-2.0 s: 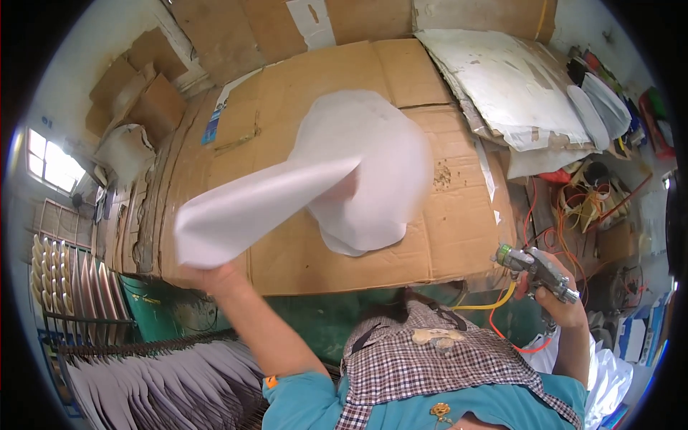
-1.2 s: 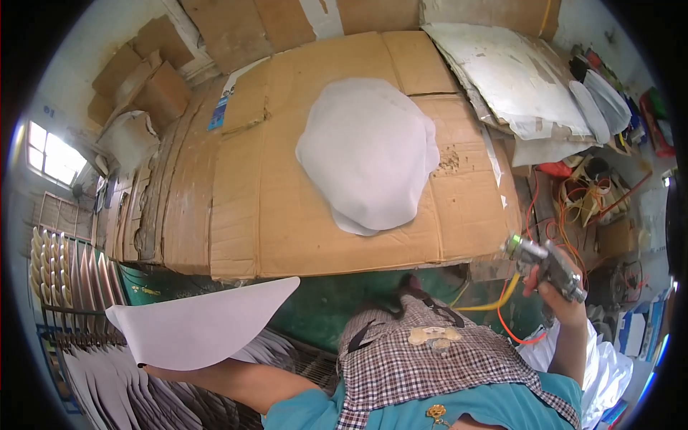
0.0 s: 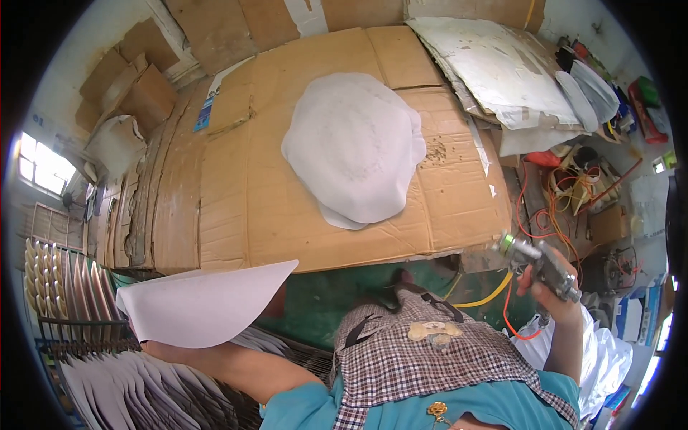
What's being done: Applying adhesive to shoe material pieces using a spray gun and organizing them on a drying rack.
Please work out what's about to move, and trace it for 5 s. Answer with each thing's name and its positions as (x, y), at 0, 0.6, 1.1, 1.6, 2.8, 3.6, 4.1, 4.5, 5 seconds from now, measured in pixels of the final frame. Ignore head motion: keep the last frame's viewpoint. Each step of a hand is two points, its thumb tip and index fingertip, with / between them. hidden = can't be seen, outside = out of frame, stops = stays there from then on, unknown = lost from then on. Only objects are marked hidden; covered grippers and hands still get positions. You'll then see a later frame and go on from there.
metal spray gun: (541, 264) (538, 222) (547, 254) (480, 151) hidden (431, 170) stops
white-backed brown leather piece: (202, 306) (207, 309) (209, 305) (220, 283) hidden hidden hidden hidden hidden
left hand: (142, 319)/(138, 296) (146, 316)/(148, 289) (140, 309)/(141, 287) (144, 282)/(139, 268) unknown
right hand: (534, 291)/(535, 247) (530, 243)/(529, 211) (540, 276)/(541, 234) (471, 162)/(471, 142) outside outside unknown

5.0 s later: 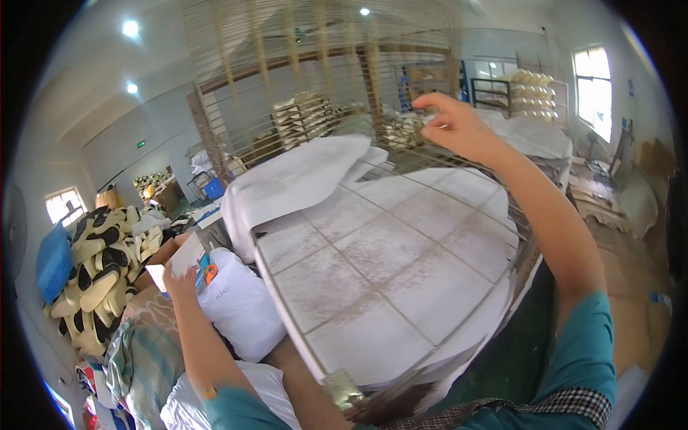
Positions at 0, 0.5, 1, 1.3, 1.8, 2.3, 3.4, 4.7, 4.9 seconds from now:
white-backed brown leather piece: hidden hidden hidden hidden hidden (625, 353) (439, 225) stops
left hand: (210, 258)/(199, 249) (426, 375)/(424, 376) (574, 409)/(573, 407) outside/(578, 429) (589, 409)/(588, 409) (628, 294)/(631, 290) (320, 392)/(326, 388) (440, 329)/(438, 311) (528, 319)/(536, 301)
right hand: (444, 138)/(435, 116) (590, 399)/(593, 399) unknown

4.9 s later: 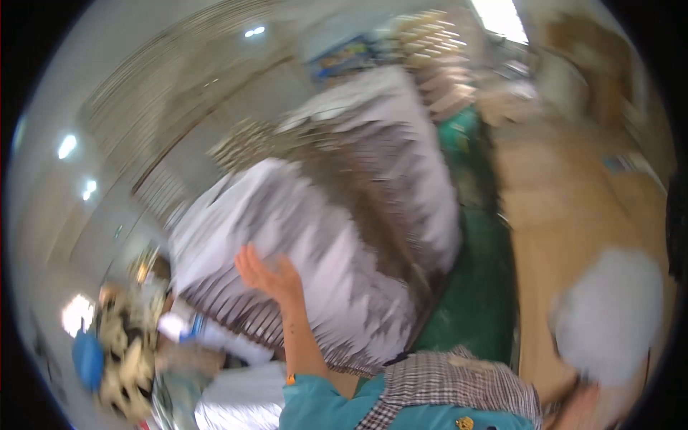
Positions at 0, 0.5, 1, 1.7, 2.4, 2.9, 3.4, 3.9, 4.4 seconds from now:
metal spray gun: hidden (591, 387) outside (580, 404) (559, 418) (545, 416) outside outside outside
left hand: (279, 257)/(251, 246) (533, 296)/(543, 281) (585, 321)/(596, 305) (511, 246)/(513, 243) (485, 280)/(485, 280) (490, 287)/(491, 286) (502, 271)/(502, 271) (527, 263)/(525, 264) (567, 309)/(567, 295)
right hand: (590, 362)/(602, 358) (569, 392)/(590, 385) outside (565, 398)/(585, 410) (533, 413)/(560, 421) (523, 418)/(552, 415) outside outside outside

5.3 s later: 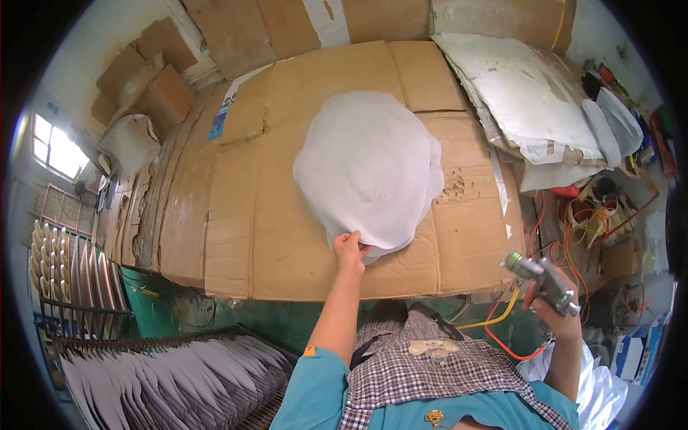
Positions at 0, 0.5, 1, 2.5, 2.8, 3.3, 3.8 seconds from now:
metal spray gun: (543, 281) (547, 268) (541, 270) (549, 319) (541, 288) (547, 320) (559, 333)
white-backed brown leather piece: (367, 169) (366, 160) (209, 320) (215, 352) (218, 350) (216, 362) (221, 363)
left hand: (356, 233)/(354, 234) (351, 216)/(344, 204) (143, 310)/(139, 288) (148, 348)/(147, 327) (145, 352)/(142, 330) (152, 356)/(155, 333) (155, 358)/(157, 335)
right hand: (536, 305)/(539, 263) (538, 291)/(541, 256) (533, 296)/(535, 258) (536, 343)/(543, 301) (529, 314)/(531, 287) (535, 347)/(543, 309) (541, 360)/(554, 325)

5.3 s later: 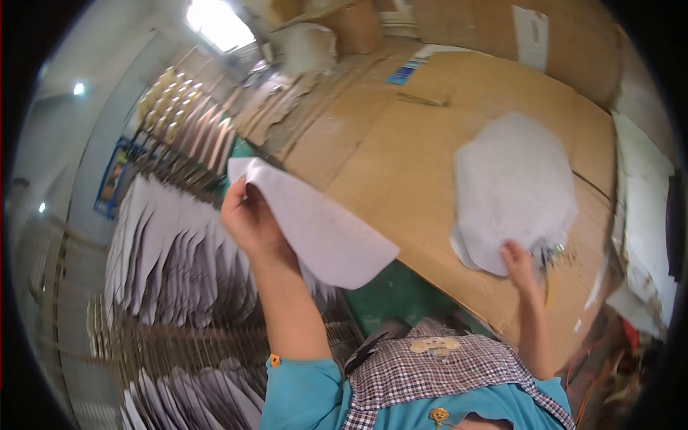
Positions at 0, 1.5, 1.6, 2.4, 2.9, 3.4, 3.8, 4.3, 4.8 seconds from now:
white-backed brown leather piece: (317, 228) (95, 238) (83, 228) hidden hidden hidden hidden hidden (107, 287)
white-backed brown leather piece: (514, 191) (514, 191) (514, 191) (514, 191) (514, 191) (512, 193) (506, 193) (477, 190) (192, 148)
left hand: (241, 182)/(245, 171) (57, 288)/(55, 292) (54, 283)/(48, 288) unknown
right hand: (500, 255)/(500, 251) (73, 177)/(72, 174) (70, 179)/(68, 176) (269, 183)/(268, 182) (556, 270)/(558, 267) (561, 191)/(565, 187) (550, 178)/(554, 172) (520, 147)/(520, 151) (242, 30)/(240, 35)

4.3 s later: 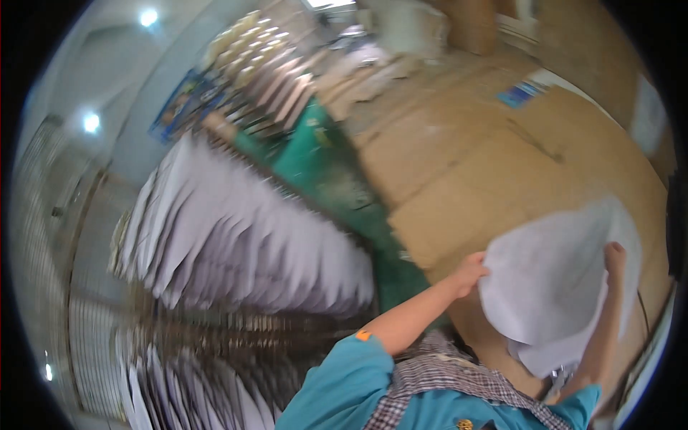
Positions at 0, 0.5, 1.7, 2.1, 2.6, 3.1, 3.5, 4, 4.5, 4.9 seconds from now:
white-backed brown leather piece: (554, 274) (260, 127) (154, 205) stops
wire drying rack: (215, 328) (215, 328) (215, 328) (215, 328) (215, 328) (215, 328) (215, 338) (193, 320) (182, 345) (210, 322)
left hand: (490, 273)/(500, 259) (156, 151)/(164, 130) (76, 293)/(73, 283) (157, 414)/(141, 391) outside unknown
right hand: (607, 247)/(605, 251) outside (289, 150)/(289, 152) (352, 243)/(350, 243) (206, 415)/(200, 415) outside outside outside outside (456, 407)/(450, 402)

